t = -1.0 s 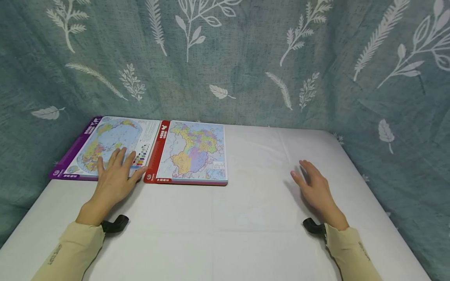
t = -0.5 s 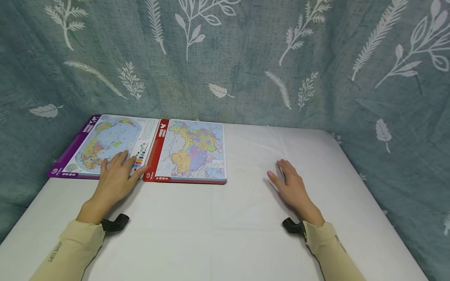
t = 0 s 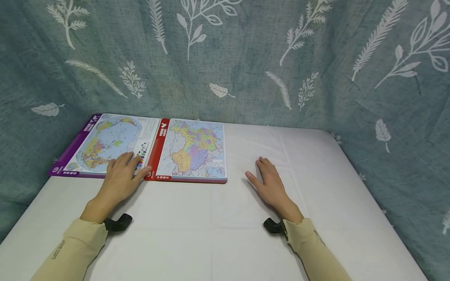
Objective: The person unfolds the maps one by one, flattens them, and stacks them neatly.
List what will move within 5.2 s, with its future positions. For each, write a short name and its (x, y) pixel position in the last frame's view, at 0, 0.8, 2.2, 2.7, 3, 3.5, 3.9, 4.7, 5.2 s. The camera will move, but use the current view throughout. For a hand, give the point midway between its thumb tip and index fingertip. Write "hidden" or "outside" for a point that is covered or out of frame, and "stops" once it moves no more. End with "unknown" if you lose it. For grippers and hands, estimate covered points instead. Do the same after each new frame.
red-edged folding China map: (189, 150) (189, 150) (190, 148) (190, 147) (192, 146) (196, 144) (197, 144) (205, 143) (208, 142)
right hand: (257, 166) (239, 166) (226, 167) (228, 165) (230, 165) (237, 164) (241, 165) (249, 165) (257, 166)

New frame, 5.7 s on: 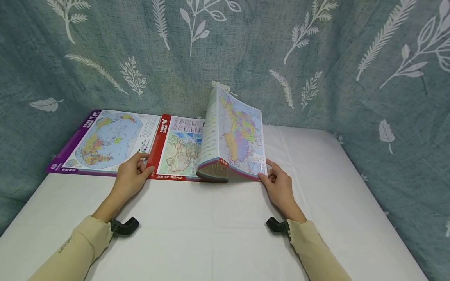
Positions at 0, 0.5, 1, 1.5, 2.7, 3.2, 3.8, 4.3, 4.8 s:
red-edged folding China map: (213, 138) (230, 133) (241, 132) (249, 135) (256, 141) (259, 144) (260, 146) (259, 151) (260, 153)
right hand: (267, 166) (278, 167) (288, 168) (300, 169) (327, 171) (338, 172) (351, 175) (355, 178) (359, 180)

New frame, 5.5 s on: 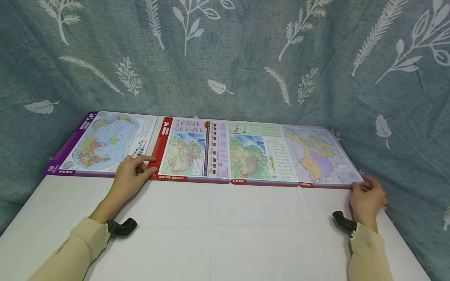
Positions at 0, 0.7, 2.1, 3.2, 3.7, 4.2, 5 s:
left hand: (163, 163) (162, 163) (144, 156) (117, 151) (100, 149) (73, 151) (68, 157)
right hand: (361, 178) (353, 173) (277, 158) (220, 157) (203, 159) (188, 162) (164, 164)

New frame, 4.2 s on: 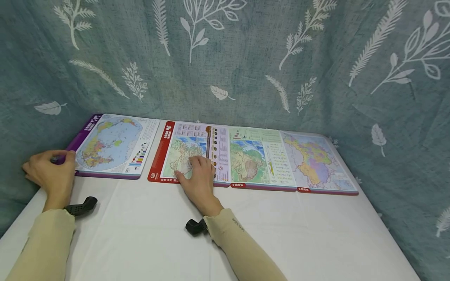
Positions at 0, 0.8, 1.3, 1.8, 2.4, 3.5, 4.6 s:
purple-edged folding world map: (108, 144) (109, 145) (110, 144) (110, 145) (112, 145) (127, 147) (153, 148)
left hand: (78, 151) (73, 157) (73, 158) (72, 158) (73, 158) (94, 155) (122, 157)
right hand: (190, 164) (166, 166) (153, 168) (146, 169) (148, 166) (163, 165) (189, 166)

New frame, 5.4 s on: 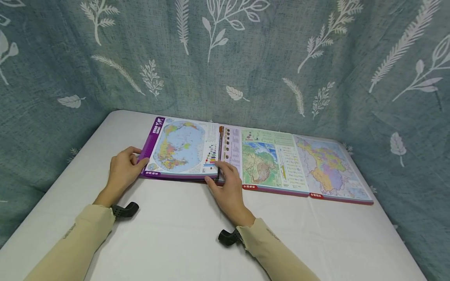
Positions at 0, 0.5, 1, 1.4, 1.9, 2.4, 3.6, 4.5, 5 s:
purple-edged folding world map: (183, 147) (188, 148) (195, 150) (199, 150) (203, 150) (207, 151) (208, 151) (209, 150) (214, 146)
left hand: (153, 155) (159, 157) (165, 159) (169, 160) (174, 160) (177, 160) stops
right hand: (216, 169) (222, 170) (228, 173) (232, 174) (236, 174) (240, 174) (240, 174) (245, 170) (251, 168)

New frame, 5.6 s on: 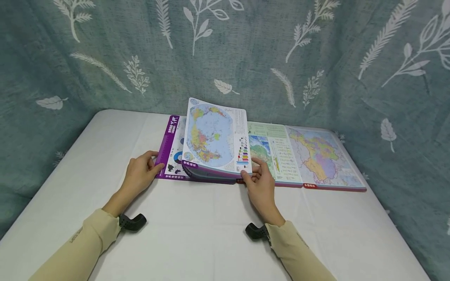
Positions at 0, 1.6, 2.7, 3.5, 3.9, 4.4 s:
purple-edged folding world map: (210, 140) (227, 133) (248, 126) (258, 128) (262, 132) (265, 135)
right hand: (251, 164) (277, 165) (295, 164) (308, 165) (317, 167) (324, 169)

